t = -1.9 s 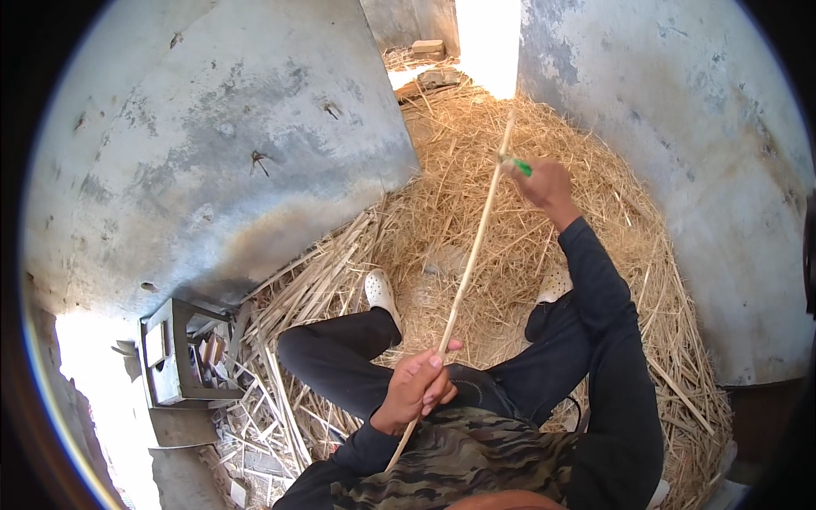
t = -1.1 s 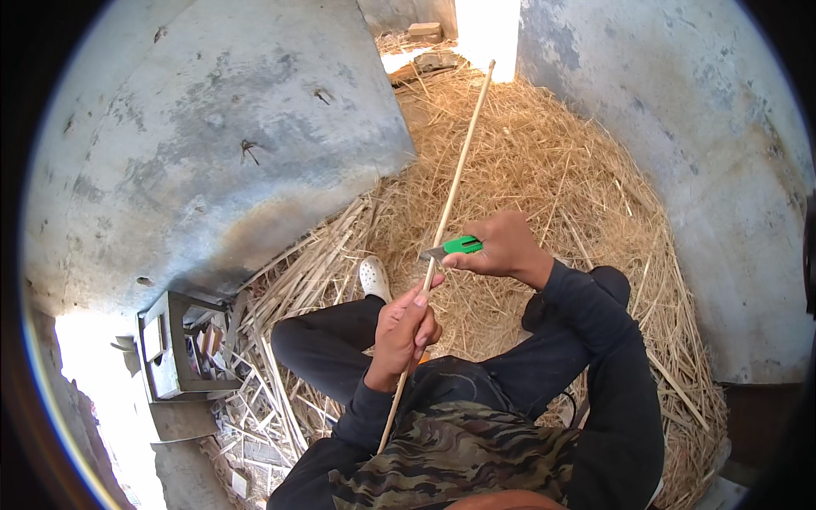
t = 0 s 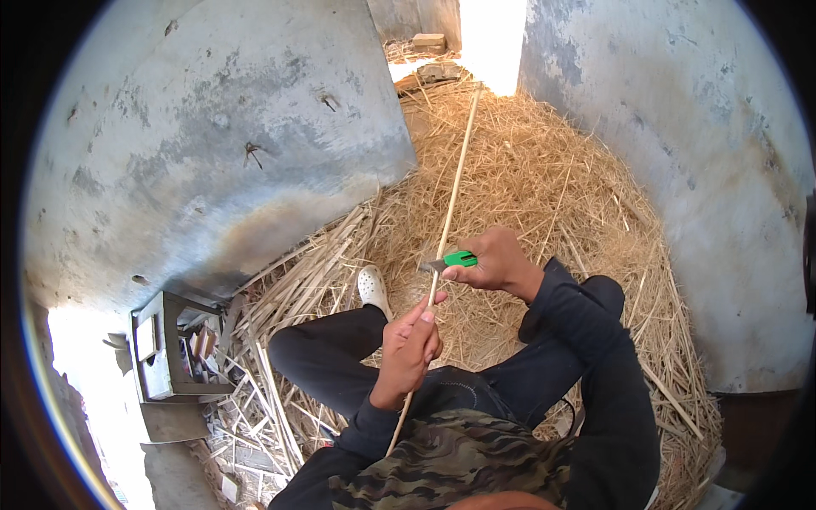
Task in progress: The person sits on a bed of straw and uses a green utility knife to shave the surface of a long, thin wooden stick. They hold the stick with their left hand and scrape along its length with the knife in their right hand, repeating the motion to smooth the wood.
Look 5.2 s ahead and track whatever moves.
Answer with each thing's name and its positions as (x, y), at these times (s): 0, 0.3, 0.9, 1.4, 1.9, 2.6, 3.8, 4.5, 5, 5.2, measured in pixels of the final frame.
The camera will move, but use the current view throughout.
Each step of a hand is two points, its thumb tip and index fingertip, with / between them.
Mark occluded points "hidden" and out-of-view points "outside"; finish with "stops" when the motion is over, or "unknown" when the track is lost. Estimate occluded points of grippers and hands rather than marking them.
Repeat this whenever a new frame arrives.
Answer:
long thin wooden stick: (435, 278) (445, 269) (470, 284) (476, 300) (422, 320) (459, 297) (448, 275) (461, 298) (449, 290) (459, 294)
green utility knife: (456, 260) (467, 246) (524, 156) (549, 155) (625, 197) (549, 144) (481, 221) (510, 186) (479, 233) (493, 213)
left hand: (430, 312)/(444, 293) (438, 310)/(451, 292) (448, 362)/(463, 343) (446, 367)/(462, 351) (390, 399)/(411, 393) (432, 360)/(450, 356) (451, 305)/(453, 282) (460, 334)/(458, 308) (449, 337)/(448, 312) (455, 346)/(454, 318)
right hand: (446, 275)/(470, 257) (450, 268)/(488, 246) (507, 160)/(535, 178) (536, 160)/(558, 163) (618, 190)/(628, 208) (537, 139)/(535, 141) (469, 232)/(497, 234) (489, 196)/(507, 213) (470, 244)/(491, 251) (477, 223)/(502, 226)

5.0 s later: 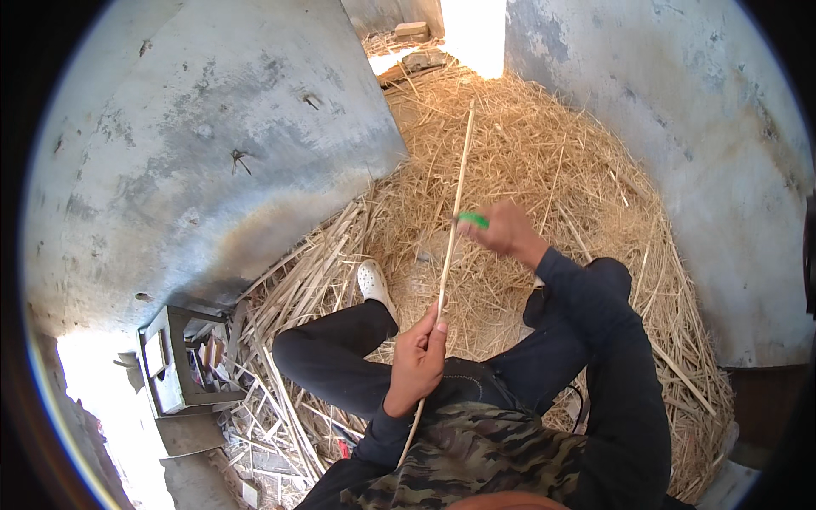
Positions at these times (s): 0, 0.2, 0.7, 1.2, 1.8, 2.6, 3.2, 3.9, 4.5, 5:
long thin wooden stick: (444, 280) (454, 284) (465, 295) (432, 255) (440, 256) (458, 280) (459, 310) (424, 246) (438, 247) (448, 264)
green utility knife: (472, 219) (485, 198) (526, 134) (521, 165) (476, 195) (511, 146) (537, 157) (476, 208) (476, 194) (497, 163)
left hand: (445, 328)/(444, 303) (453, 337)/(450, 309) (448, 370)/(451, 344) (430, 300)/(432, 276) (443, 294)/(436, 267) (450, 349)/(444, 316) (438, 372)/(437, 346) (417, 279)/(432, 266) (427, 289)/(445, 276) (432, 327)/(450, 311)
right hand: (463, 232)/(486, 237) (469, 210)/(496, 211) (512, 136)/(532, 148) (503, 165)/(530, 185) (463, 205)/(491, 210) (498, 151)/(525, 167) (524, 165)/(551, 157) (460, 224)/(488, 217) (455, 218)/(493, 209) (482, 176)/(512, 178)

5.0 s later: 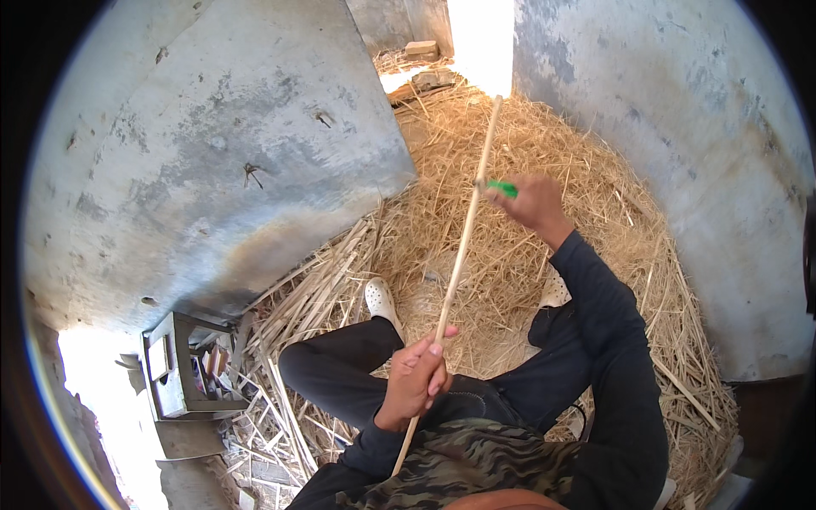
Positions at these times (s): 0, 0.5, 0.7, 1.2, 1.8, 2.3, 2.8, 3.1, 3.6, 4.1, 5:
long thin wooden stick: (453, 286) (457, 318) (433, 287) (446, 277) (436, 282) (450, 286) (469, 317) (406, 315) (436, 277) (438, 293) (455, 323)
green utility knife: (501, 187) (605, 149) (535, 177) (485, 226) (462, 263) (487, 213) (539, 162) (597, 167) (473, 246) (468, 252) (528, 162)
left hand: (437, 346)/(455, 331) (423, 403)/(440, 391) (421, 344)/(432, 327) (443, 313)/(449, 296) (429, 316)/(446, 300) (443, 325)/(457, 309) (450, 378)/(464, 360) (396, 367)/(410, 351) (425, 318)/(444, 295) (429, 333)/(447, 311) (427, 387)/(451, 372)
right hand: (486, 200)/(516, 202) (599, 139)/(605, 174) (519, 177)/(551, 198) (469, 240)/(499, 234) (446, 283)/(480, 267) (468, 223)/(505, 222) (525, 164)/(556, 175) (591, 163)/(601, 191) (458, 261)/(486, 252) (453, 263)/(480, 256) (514, 165)/(545, 175)

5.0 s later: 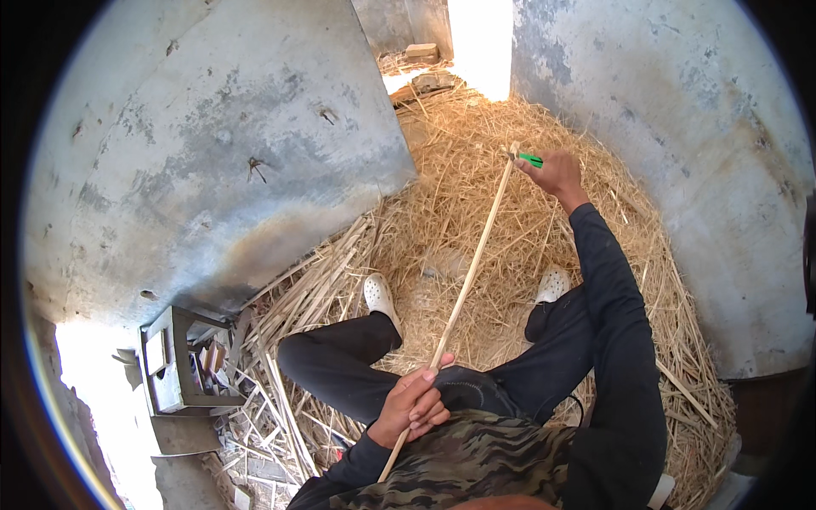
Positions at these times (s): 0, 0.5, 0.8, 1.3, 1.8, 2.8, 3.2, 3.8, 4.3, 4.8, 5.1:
long thin wooden stick: (456, 310) (433, 271) (446, 260) (450, 273) (467, 291) (400, 365) (362, 302) (361, 222) (321, 227) (357, 190) (371, 169)
green utility knife: (529, 159) (546, 172) (481, 235) (486, 217) (510, 169) (641, 217) (605, 317) (539, 423) (539, 423) (539, 423) hidden
long dark machete: hidden hidden hidden hidden hidden hidden (598, 392) (599, 387) (595, 399) (598, 400) (641, 373)
left hand: (428, 373)/(452, 359) (423, 313)/(437, 296) (439, 301)/(449, 282) (453, 324)/(444, 293) (460, 364)/(453, 331) (396, 407)/(395, 383) (385, 277)/(387, 284) (368, 225)/(371, 223) (365, 242)/(364, 242) (402, 211)/(398, 214) (405, 189)/(403, 191)
right hand: (515, 162)/(546, 173) (527, 171)/(550, 192) (471, 239)/(488, 231) (465, 242)/(489, 238) (496, 176)/(522, 192) (633, 207)/(639, 224) (562, 352)/(559, 357) (566, 414)/(577, 412) (573, 430)/(591, 433) (577, 437)/(583, 440) (608, 421)/(607, 424)

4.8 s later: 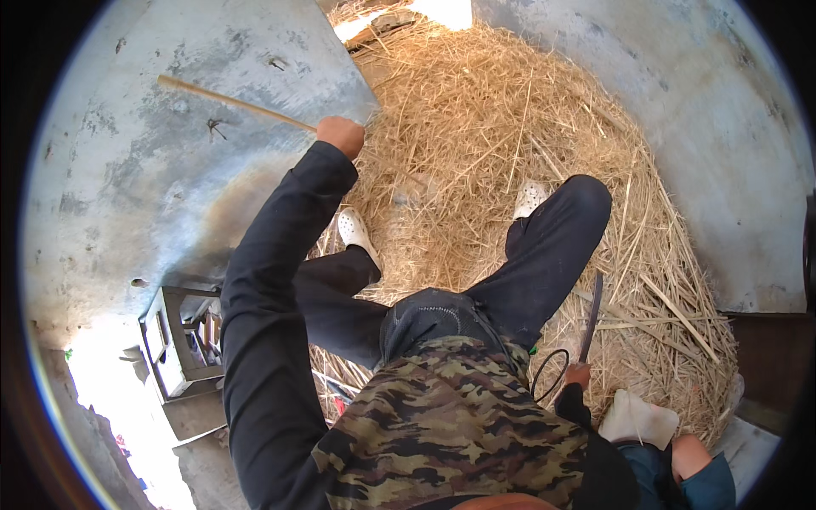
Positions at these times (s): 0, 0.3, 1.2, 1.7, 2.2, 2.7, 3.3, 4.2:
long thin wooden stick: (303, 126) (316, 105) (286, 149) (290, 132) (290, 137) (288, 137) (297, 128) (286, 152)
long dark machete: (592, 321) (631, 286) (438, 191) (444, 211) (434, 188) (432, 166) (436, 183) (434, 169)
left hand: (351, 138)/(348, 143) (352, 117)/(351, 120) (310, 151)/(308, 150) (320, 139)/(320, 136) (327, 137)/(326, 140) (326, 142)/(327, 144) (335, 135)/(334, 138) (323, 152)/(323, 155)
right hand: (575, 363)/(582, 366) (602, 342)/(602, 345) (452, 234)/(460, 232) (461, 248)/(467, 247) (447, 237)/(455, 234) (448, 223)/(453, 221) (449, 235)/(456, 234) (441, 233)/(448, 229)

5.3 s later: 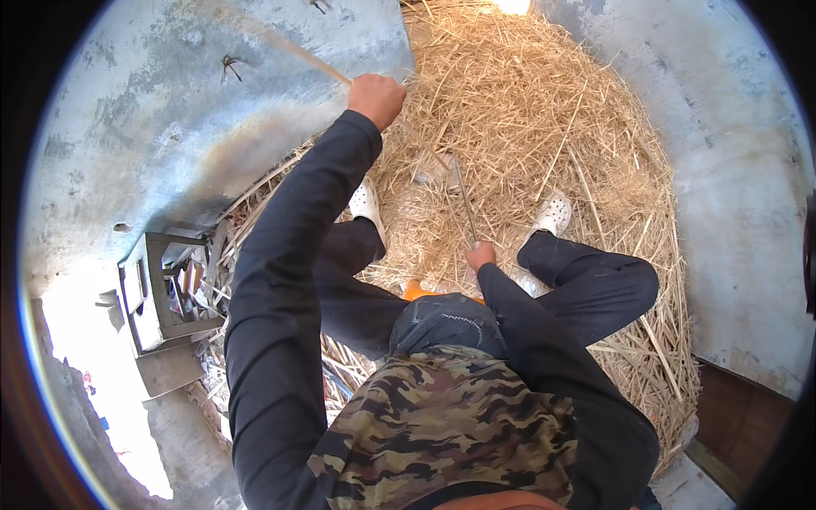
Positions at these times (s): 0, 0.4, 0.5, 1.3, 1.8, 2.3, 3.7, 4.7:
long thin wooden stick: (345, 80) (351, 76) (341, 80) (332, 78) (329, 73) (312, 93) (305, 106) (339, 77)
long dark machete: (465, 207) (459, 204) (466, 207) (460, 195) (467, 183) (467, 163) (473, 159) (455, 207)
left hand: (389, 97)/(386, 101) (392, 92)/(390, 97) (387, 95)/(384, 98) (368, 102)/(366, 103) (365, 95)/(363, 92) (352, 114)/(348, 110) (347, 123)/(343, 118) (381, 97)/(379, 96)
right hand: (468, 245)/(474, 242) (462, 242)/(466, 240) (468, 249)/(472, 249) (461, 237)/(465, 237) (464, 232)/(470, 228) (461, 228)/(466, 225) (457, 227)/(465, 220) (458, 244)/(461, 244)

